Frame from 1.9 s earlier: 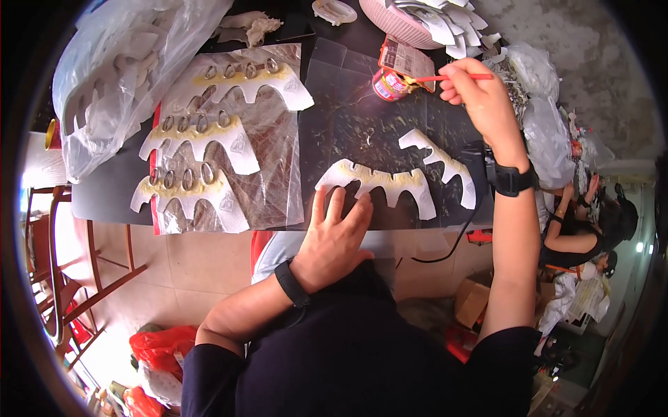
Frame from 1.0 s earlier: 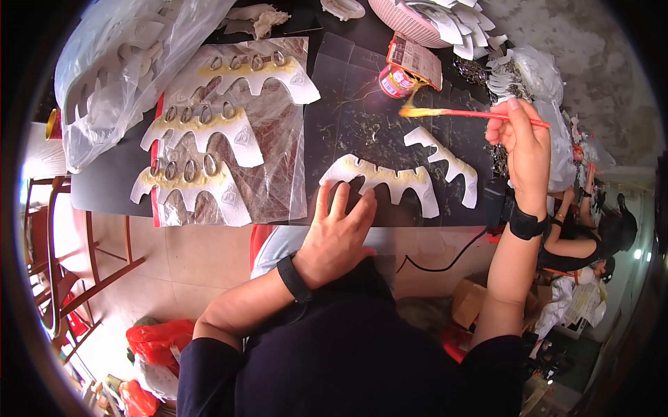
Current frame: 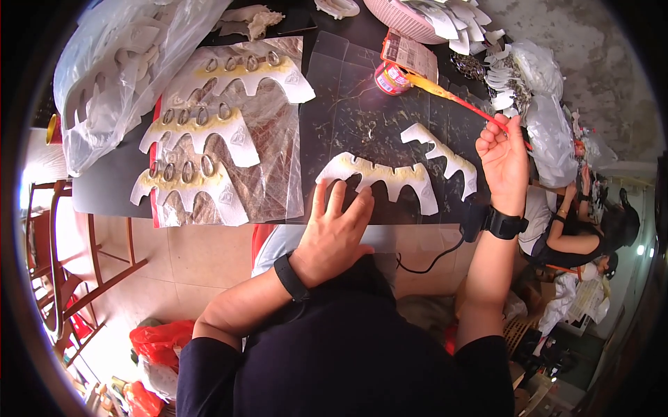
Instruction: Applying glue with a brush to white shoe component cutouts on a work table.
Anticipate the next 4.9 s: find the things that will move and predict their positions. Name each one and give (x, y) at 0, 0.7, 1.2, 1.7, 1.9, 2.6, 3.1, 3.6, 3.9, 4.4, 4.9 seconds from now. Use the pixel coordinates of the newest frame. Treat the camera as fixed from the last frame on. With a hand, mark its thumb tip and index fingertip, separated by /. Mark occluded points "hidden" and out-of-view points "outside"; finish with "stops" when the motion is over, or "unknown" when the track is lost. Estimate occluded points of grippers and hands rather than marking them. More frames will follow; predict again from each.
red-handled glue brush: (471, 106) (475, 99) (409, 167) (412, 172) (416, 169) (410, 171) (416, 170) (419, 173) (421, 179) (429, 181) (418, 175)
right hand: (519, 120)/(498, 118) (514, 126)/(496, 116) (455, 163)/(434, 166) (443, 168)/(429, 172) (444, 166)/(431, 169) (438, 166)/(425, 170) (439, 168)/(425, 172) (443, 171)/(430, 174) (445, 176)/(434, 180) (446, 179)/(438, 180) (437, 169)/(426, 171)

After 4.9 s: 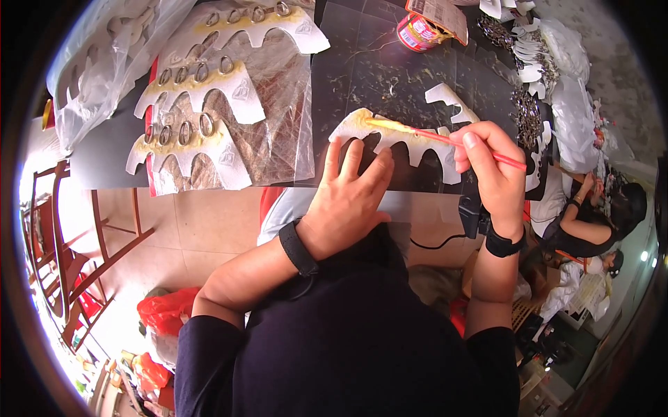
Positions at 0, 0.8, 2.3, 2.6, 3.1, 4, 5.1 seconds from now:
red-handled glue brush: (446, 139) (457, 150) (471, 156) (470, 157) (474, 165) (490, 171) (518, 117)
right hand: (467, 134)/(455, 135) (479, 147)/(469, 147) (484, 162)/(481, 160) (483, 164)/(480, 162) (488, 168)/(485, 168) (517, 177)/(508, 176) (562, 149)/(544, 140)

